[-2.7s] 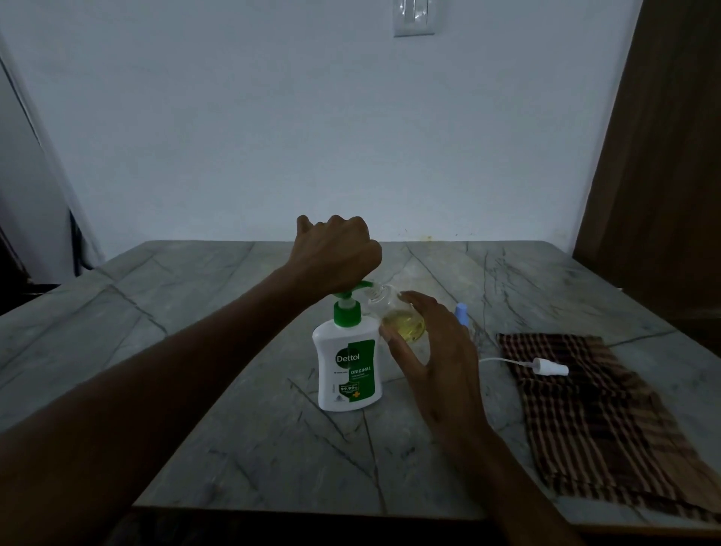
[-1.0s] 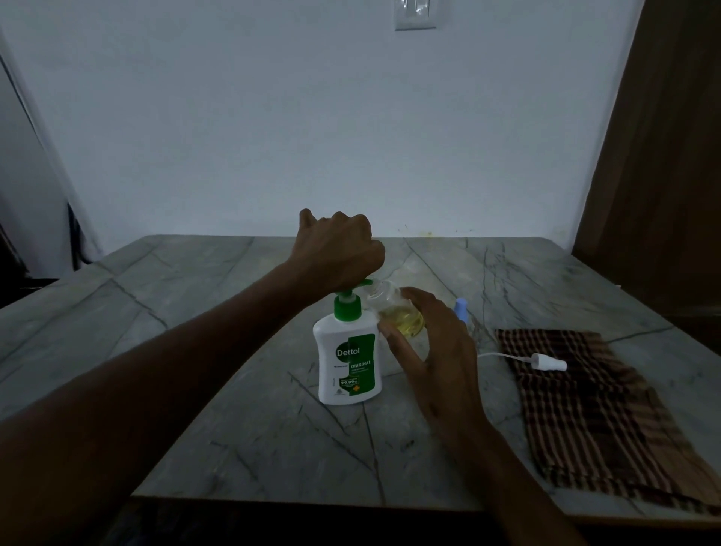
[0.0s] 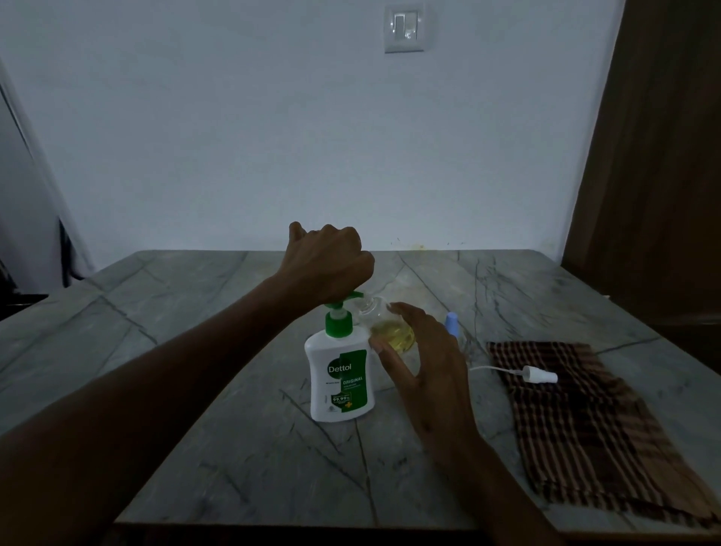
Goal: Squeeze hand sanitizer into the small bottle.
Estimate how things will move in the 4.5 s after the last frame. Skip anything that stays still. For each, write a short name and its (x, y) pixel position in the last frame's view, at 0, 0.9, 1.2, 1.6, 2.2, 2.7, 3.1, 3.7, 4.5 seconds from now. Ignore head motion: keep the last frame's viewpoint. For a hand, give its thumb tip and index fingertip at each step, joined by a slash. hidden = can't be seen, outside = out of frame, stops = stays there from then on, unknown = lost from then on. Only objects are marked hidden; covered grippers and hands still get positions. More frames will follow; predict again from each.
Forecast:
left hand: (357, 254)/(341, 261) (361, 255)/(343, 266) (358, 256)/(342, 270) (355, 253)/(340, 262) (359, 252)/(344, 264) (359, 238)/(342, 251) (345, 251)/(344, 262) (339, 263)/(335, 268) (346, 250)/(334, 260)

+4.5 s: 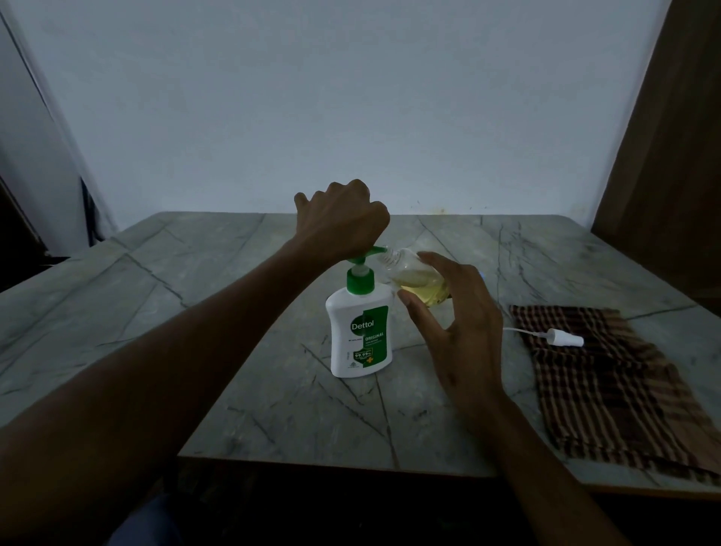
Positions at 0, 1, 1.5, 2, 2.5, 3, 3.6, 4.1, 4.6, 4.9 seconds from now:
left hand: (369, 206)/(357, 217) (372, 207)/(357, 218) (373, 214)/(358, 221) (372, 217)/(360, 230) (375, 223)/(361, 233) (375, 223)/(363, 234) (380, 218)/(365, 233) (382, 222)/(363, 236) (380, 218)/(363, 235) (377, 216)/(359, 232)

